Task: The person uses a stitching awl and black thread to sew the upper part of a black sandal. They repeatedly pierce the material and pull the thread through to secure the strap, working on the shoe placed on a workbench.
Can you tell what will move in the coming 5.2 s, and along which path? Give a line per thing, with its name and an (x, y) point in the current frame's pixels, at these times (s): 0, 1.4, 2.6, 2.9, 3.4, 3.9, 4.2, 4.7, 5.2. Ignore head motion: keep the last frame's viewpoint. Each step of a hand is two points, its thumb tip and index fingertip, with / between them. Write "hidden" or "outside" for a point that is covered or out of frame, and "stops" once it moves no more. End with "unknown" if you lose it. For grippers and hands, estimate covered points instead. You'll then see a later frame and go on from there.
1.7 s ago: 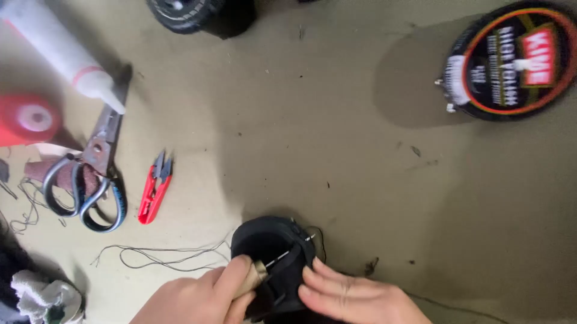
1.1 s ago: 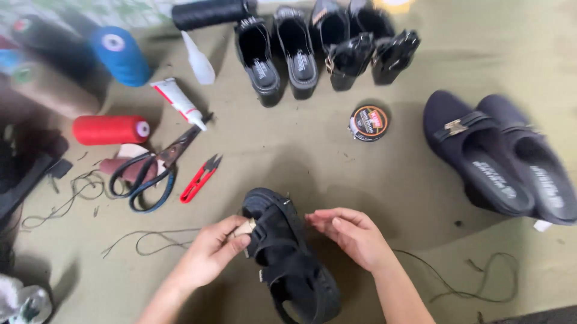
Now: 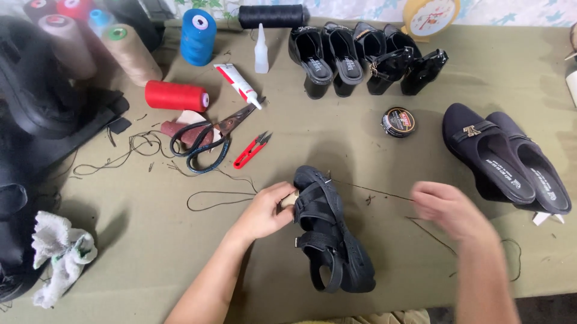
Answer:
wooden-handled stitching awl: (290, 199) (294, 194) (296, 193) (296, 193) (298, 193) (297, 193) (300, 190) stops
black sewing thread: (397, 196) (397, 155) (343, 169) (341, 172) (341, 175) (342, 175) (347, 175) (347, 168) (352, 172)
left hand: (289, 209)/(287, 206) (294, 205)/(291, 204) (299, 204)/(301, 197) (298, 204)/(300, 197) (299, 206)/(300, 189) (301, 205)/(301, 190) (304, 201)/(306, 188) stops
right hand: (413, 196)/(423, 207) (439, 121)/(443, 126) (345, 178)/(342, 173) (341, 182)/(337, 172) (340, 187)/(338, 176) (339, 189)/(343, 178) (345, 190)/(347, 176) (348, 182)/(345, 177) (352, 163)/(348, 175)

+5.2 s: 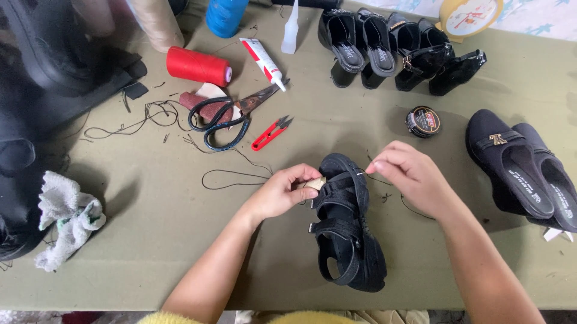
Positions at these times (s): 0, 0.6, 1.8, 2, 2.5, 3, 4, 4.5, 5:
black strappy sandal: (347, 223) (347, 223) (347, 222) (347, 223) (353, 214) (361, 213) (363, 208) stops
wooden-handled stitching awl: (316, 184) (316, 184) (316, 184) (316, 184) (317, 178) (320, 187) (327, 191) (325, 195) (324, 196)
black sewing thread: (372, 171) (370, 178) (367, 173) (368, 173) (366, 165) (248, 180) stops
left hand: (318, 196)/(321, 182) (318, 197)/(320, 181) (318, 197)/(320, 181) (318, 197)/(320, 181) (319, 188)/(320, 177) (322, 193)/(320, 185) (332, 201)/(324, 190) (330, 205)/(324, 195) (331, 207)/(321, 192)
right hand: (375, 161)/(369, 173) (370, 182)/(373, 163) (369, 178)/(368, 173) (369, 178)/(368, 174) (370, 170)/(365, 168) (367, 201)/(360, 170) (368, 192)/(360, 165) (368, 193)/(357, 164) (368, 194)/(356, 169)

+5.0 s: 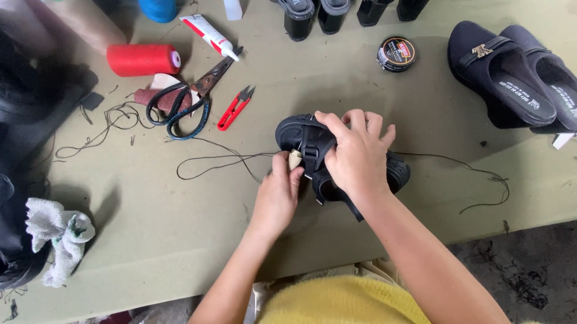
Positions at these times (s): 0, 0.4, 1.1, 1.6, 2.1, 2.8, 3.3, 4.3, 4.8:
wooden-handled stitching awl: (295, 159) (295, 161) (293, 163) (291, 166) (293, 173) (291, 173) (289, 180) stops
left hand: (302, 169)/(293, 157) (301, 173)/(289, 160) (301, 172)/(291, 162) (299, 176)/(287, 167) (291, 175)/(300, 171) (292, 180)/(298, 173) (283, 177)/(299, 176) stops
right hand: (340, 147)/(321, 124) (340, 148)/(317, 122) (341, 147)/(317, 123) (340, 148)/(316, 122) (339, 149)/(317, 122) (340, 150)/(341, 116) (337, 154)/(340, 123) (335, 153)/(339, 126) (334, 153)/(336, 126)

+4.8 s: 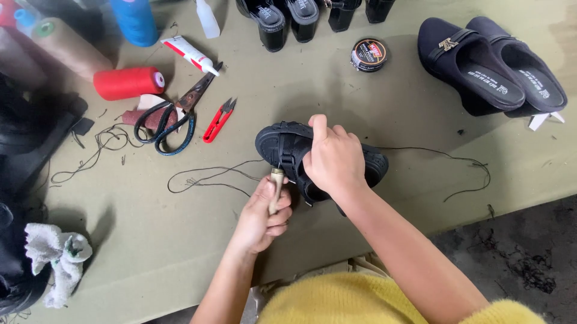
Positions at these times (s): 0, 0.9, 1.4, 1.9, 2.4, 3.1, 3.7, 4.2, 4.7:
black strappy sandal: (317, 162) (320, 158) (316, 160) (317, 159) (330, 167) (344, 171) stops
wooden-handled stitching awl: (276, 183) (271, 190) (270, 190) (275, 201) (275, 224) (300, 211) (295, 208) (296, 205) (290, 198)
black sewing thread: (215, 176) (220, 178) (214, 176) (212, 177) (210, 190) (238, 187) stops
left hand: (271, 181)/(283, 179) (276, 198)/(270, 191) (274, 199)/(270, 191) (280, 210)/(272, 203) (281, 232)/(275, 221) (302, 221)/(300, 213) (297, 217)/(296, 206) (301, 214)/(296, 200) (294, 206)/(290, 195)
right hand: (315, 153)/(314, 127) (315, 142)/(320, 117) (314, 145)/(318, 123) (328, 141)/(329, 132) (342, 143)/(345, 142) (360, 149)/(358, 142) (364, 156)/(359, 145) stops

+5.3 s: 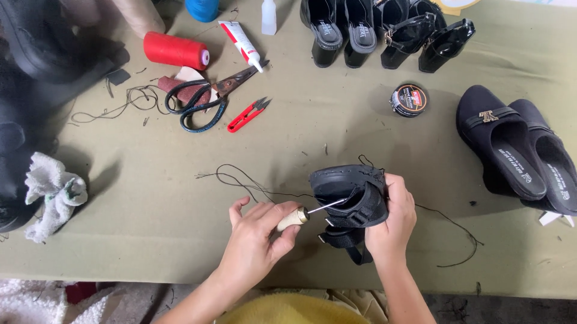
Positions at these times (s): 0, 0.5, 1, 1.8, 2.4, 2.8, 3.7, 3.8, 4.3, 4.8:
black strappy sandal: (350, 206) (349, 207) (348, 207) (345, 206) (329, 210) (328, 201) (318, 200) (318, 200) (316, 200) (313, 198)
wooden-handled stitching awl: (295, 218) (295, 217) (295, 218) (249, 221) (234, 202) (165, 189) (234, 164) (240, 162) (266, 153) (266, 151)
black sewing thread: (252, 186) (253, 186) (253, 187) (283, 209) (266, 199) (232, 184) (218, 206) (192, 209) (192, 209) (313, 155)
left hand: (295, 226)/(298, 214) (296, 226)/(299, 214) (295, 227)/(299, 216) (245, 229)/(262, 217) (233, 210)/(235, 195) (166, 199)/(185, 179) outside outside (278, 172)/(288, 149) (280, 168)/(287, 149)
right hand: (376, 196)/(374, 187) (372, 196)/(373, 187) (373, 195)/(373, 186) (369, 195)/(370, 186) (341, 199)/(347, 182) (341, 182)/(347, 178) (319, 192)/(330, 174) (326, 202)/(331, 169) (328, 194)/(309, 150) (303, 164)/(303, 160)

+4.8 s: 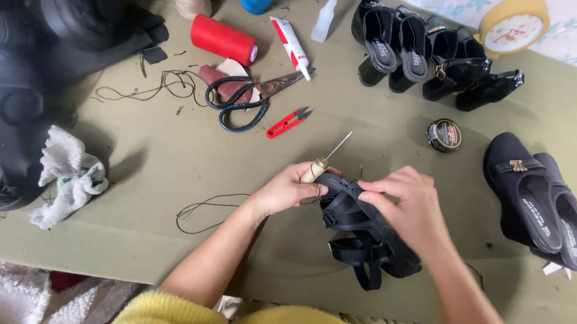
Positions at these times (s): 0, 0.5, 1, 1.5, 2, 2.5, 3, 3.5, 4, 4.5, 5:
wooden-handled stitching awl: (316, 169) (318, 169) (319, 171) (323, 173) (321, 178) (324, 179) (319, 176) (320, 172) (319, 170) (318, 172) (323, 172)
black sewing thread: (361, 180) (362, 175) (366, 187) (393, 191) (371, 173) (377, 167) (396, 162) (445, 195) (443, 237) (443, 253) (236, 207)
left hand: (330, 191)/(338, 171) (331, 189)/(334, 173) (332, 189)/(336, 170) (335, 193)/(338, 178) (332, 194)/(327, 189) (340, 195)/(339, 186) (336, 191)/(334, 184) (333, 189)/(333, 181) (331, 189)/(334, 168) (331, 191)/(334, 170) (336, 187)/(337, 182)
right hand: (361, 193)/(361, 189) (364, 179)/(365, 191) (380, 182)/(372, 197) (432, 183)/(424, 194) (380, 143)/(374, 156) (426, 148)/(416, 153) (422, 137)/(412, 138) (467, 154)/(466, 148) unknown

